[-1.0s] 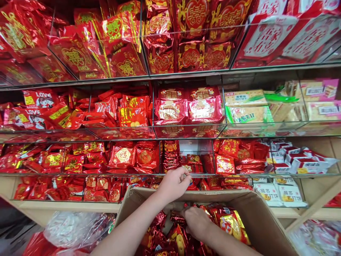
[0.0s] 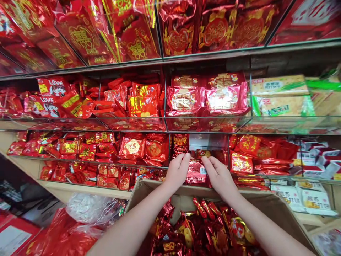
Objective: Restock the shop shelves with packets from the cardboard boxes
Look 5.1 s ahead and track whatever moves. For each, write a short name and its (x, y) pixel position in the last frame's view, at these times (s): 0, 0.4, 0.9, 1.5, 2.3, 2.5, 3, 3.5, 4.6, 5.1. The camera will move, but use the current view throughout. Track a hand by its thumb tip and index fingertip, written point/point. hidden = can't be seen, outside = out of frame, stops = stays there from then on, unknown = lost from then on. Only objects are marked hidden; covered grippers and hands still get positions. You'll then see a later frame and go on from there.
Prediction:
small dark red foil packet with gold emblem: (196, 171) (197, 174) (188, 158) (196, 169) (182, 142) (179, 144) (180, 141) hidden (179, 143) (179, 143)
small dark red foil packet with gold emblem: hidden hidden hidden hidden hidden hidden hidden hidden (214, 229) (198, 172)
left hand: (189, 156)/(194, 161) (187, 155)/(191, 161) (185, 152)/(186, 149) (190, 159)/(191, 162) (188, 162)/(189, 167) (191, 164)/(191, 168) (195, 170)/(196, 174) (196, 171)/(197, 175) (198, 165)/(200, 175) (202, 169)/(197, 166)
right hand: (202, 161)/(204, 171) (207, 159)/(210, 171) (192, 174)/(191, 163) (199, 170)/(201, 162) (182, 144)/(185, 140) (180, 148)/(186, 140) (179, 147)/(184, 140) unknown

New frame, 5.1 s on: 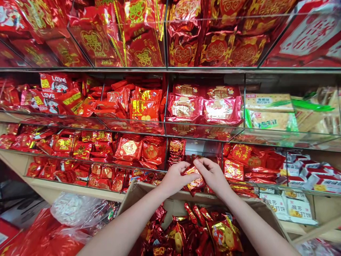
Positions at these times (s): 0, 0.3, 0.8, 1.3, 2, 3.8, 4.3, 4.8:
small dark red foil packet with gold emblem: (193, 176) (192, 174) (194, 177) (195, 165) (177, 150) hidden (178, 150) (178, 150)
left hand: (198, 173)/(193, 171) (185, 158)/(180, 169) (188, 163)/(186, 171) (187, 164)/(183, 165) (191, 179)/(192, 181) (192, 180)/(193, 183) (190, 171)/(190, 173) (193, 173)/(193, 175)
right hand: (197, 163)/(196, 168) (199, 161)/(200, 170) (199, 162)/(204, 174) (195, 168)/(196, 163) (178, 154)/(176, 142) unknown

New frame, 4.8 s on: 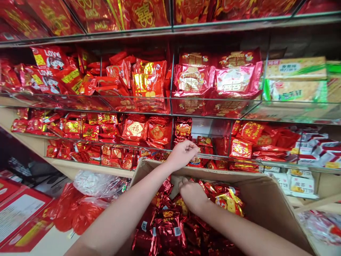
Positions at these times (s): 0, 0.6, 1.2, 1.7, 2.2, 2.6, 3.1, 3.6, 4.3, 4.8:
red and gold biscuit packet: hidden hidden (200, 163) (201, 159) (213, 183) (222, 202) stops
small dark red foil packet with gold emblem: hidden hidden hidden hidden hidden (174, 192) (185, 186) (199, 146) (198, 151) (194, 144)
left hand: (198, 149)/(198, 151) (198, 150)/(197, 152) (194, 139)/(195, 155) (199, 144)/(195, 150) (188, 137)/(192, 145) (191, 139)/(194, 146) (191, 137)/(195, 147) (196, 140)/(196, 142) (189, 138)/(191, 148) (183, 137)/(188, 142)
right hand: (184, 190)/(180, 189) (189, 206)/(183, 205) (204, 152)/(205, 150) (209, 146)/(208, 149) unknown

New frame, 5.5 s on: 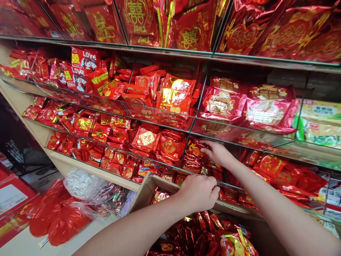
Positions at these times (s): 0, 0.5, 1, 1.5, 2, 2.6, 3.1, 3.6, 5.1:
small dark red foil packet with gold emblem: hidden hidden hidden (167, 213) (168, 215) (215, 183) (224, 177) (194, 152) (196, 153)
left hand: (218, 188)/(212, 190) (218, 189)/(212, 189) (215, 184)/(212, 188) (210, 170)/(209, 174) (209, 166)/(209, 171) (212, 164)/(210, 177) (222, 186)/(215, 174) (215, 188)/(213, 188) (209, 168)/(206, 171)
right hand: (202, 148)/(199, 142) (195, 154)/(197, 147) (196, 153)/(202, 146) (172, 223)/(169, 224) (169, 215)/(169, 215) (217, 181)/(216, 170) (228, 177)/(227, 169) (197, 154)/(203, 154) (166, 200)/(168, 198)

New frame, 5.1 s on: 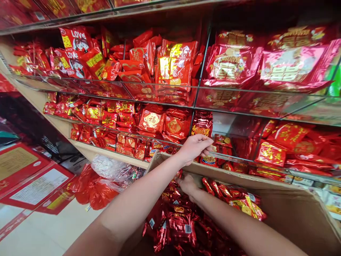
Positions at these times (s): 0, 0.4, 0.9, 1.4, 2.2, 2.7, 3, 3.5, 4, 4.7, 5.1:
small dark red foil packet with gold emblem: (176, 180) (178, 181) (217, 162) (230, 139) (199, 133) (198, 135) (199, 136) (199, 128) stops
left hand: (214, 141)/(211, 145) (215, 139)/(213, 144) (214, 135)/(210, 149) (218, 150)/(215, 149) (221, 157)/(208, 142) (222, 157)/(207, 145) (221, 158)/(207, 143) (222, 155)/(205, 136) (215, 154)/(202, 138) (206, 146)/(206, 145) (209, 148)/(210, 148)
right hand: (175, 174)/(177, 173) (185, 175)/(184, 178) (233, 154)/(233, 165) (234, 137)/(239, 138) (206, 129)/(212, 127) (206, 132)/(212, 134) (205, 135)/(211, 139) (206, 135)/(208, 137) (205, 137)/(207, 137) (224, 137)/(224, 150) (188, 239)/(184, 207)

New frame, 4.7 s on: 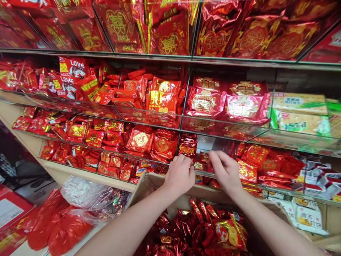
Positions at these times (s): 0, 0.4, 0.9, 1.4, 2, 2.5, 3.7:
small dark red foil packet with gold emblem: hidden outside (197, 205) (216, 192) (214, 183) (185, 164) (196, 189)
left hand: (193, 167)/(193, 166) (195, 169)/(197, 169) (203, 179)/(202, 185) (206, 174)/(201, 184) (199, 172)/(200, 172) (185, 158)/(182, 146) (200, 181)/(200, 161)
right hand: (207, 160)/(208, 172) outside/(172, 239) (205, 214)/(207, 206) (235, 183)/(238, 202) (222, 188)/(225, 182) (212, 166)/(209, 167) outside/(218, 225)

